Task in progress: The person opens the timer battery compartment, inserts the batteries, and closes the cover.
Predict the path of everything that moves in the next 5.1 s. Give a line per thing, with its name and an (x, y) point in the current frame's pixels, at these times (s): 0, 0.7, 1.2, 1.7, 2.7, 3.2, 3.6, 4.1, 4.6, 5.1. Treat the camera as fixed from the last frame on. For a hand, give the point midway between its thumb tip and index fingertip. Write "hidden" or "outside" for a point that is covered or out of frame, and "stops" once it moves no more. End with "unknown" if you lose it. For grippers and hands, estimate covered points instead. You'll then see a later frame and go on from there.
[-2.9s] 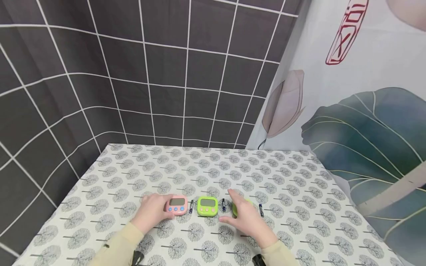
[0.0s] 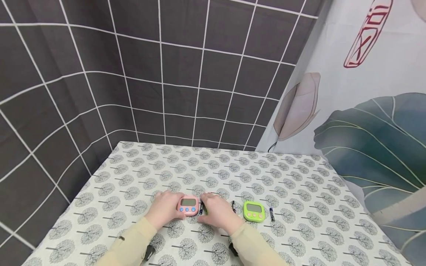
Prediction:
pink digital timer: (188, 205) (188, 206) (189, 206) (188, 206) (190, 204) (193, 204) (194, 203) (193, 205) (195, 199) (197, 201)
left hand: (187, 209) (187, 208) (188, 209) (188, 209) (188, 207) (191, 205) (192, 206) (193, 198) (193, 198) (194, 202)
right hand: (201, 209) (195, 208) (194, 210) (194, 211) (196, 200) (198, 202) (201, 201) (199, 202) (200, 202) (200, 206)

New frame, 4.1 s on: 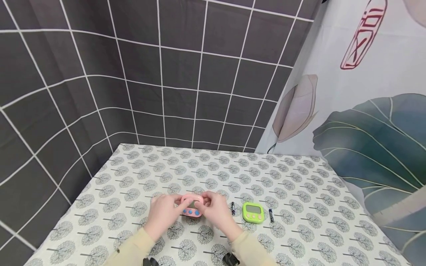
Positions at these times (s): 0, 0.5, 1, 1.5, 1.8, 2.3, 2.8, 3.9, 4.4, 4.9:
right hand: (199, 202) (199, 203) (199, 207) (197, 208) (194, 211) (193, 211) (193, 213) (202, 205) stops

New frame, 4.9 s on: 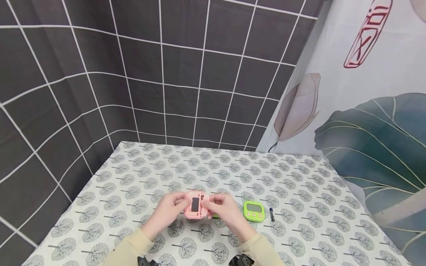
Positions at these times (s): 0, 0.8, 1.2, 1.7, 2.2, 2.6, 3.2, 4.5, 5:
pink digital timer: (194, 205) (194, 203) (192, 203) (187, 198) (187, 198) (187, 200) stops
pink battery cover: (203, 207) (205, 208) (204, 209) (206, 215) (203, 235) stops
left hand: (193, 199) (192, 197) (189, 197) (185, 192) (184, 193) (185, 195) stops
right hand: (204, 205) (206, 199) (206, 203) (206, 210) (204, 230) (206, 233) (205, 227) (203, 209) (204, 211)

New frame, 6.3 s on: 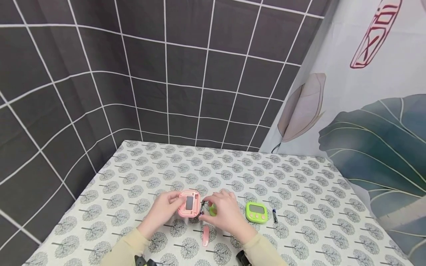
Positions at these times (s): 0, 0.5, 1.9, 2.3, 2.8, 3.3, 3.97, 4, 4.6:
left hand: (188, 197) (188, 197) (190, 198) (190, 200) (192, 202) stops

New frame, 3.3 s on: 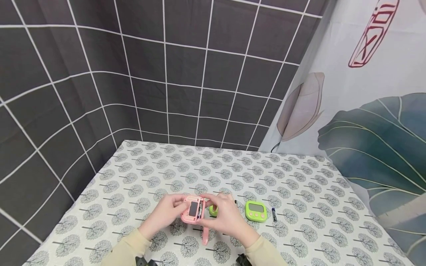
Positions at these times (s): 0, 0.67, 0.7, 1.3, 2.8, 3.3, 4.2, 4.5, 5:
pink battery cover: (206, 236) (206, 236) (206, 236) (206, 236) (206, 235) (206, 233) (206, 233) (207, 231) (206, 220)
right hand: (199, 209) (200, 208) (200, 208) (201, 208) (203, 228) (204, 236) (205, 238) (206, 232) (206, 217)

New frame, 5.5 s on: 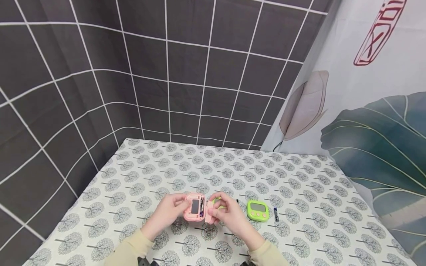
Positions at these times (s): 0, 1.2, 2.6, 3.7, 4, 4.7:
pink digital timer: (194, 207) (197, 211) (201, 213) (203, 211) (202, 211) (204, 208)
left hand: (194, 200) (197, 204) (201, 207) (204, 204) stops

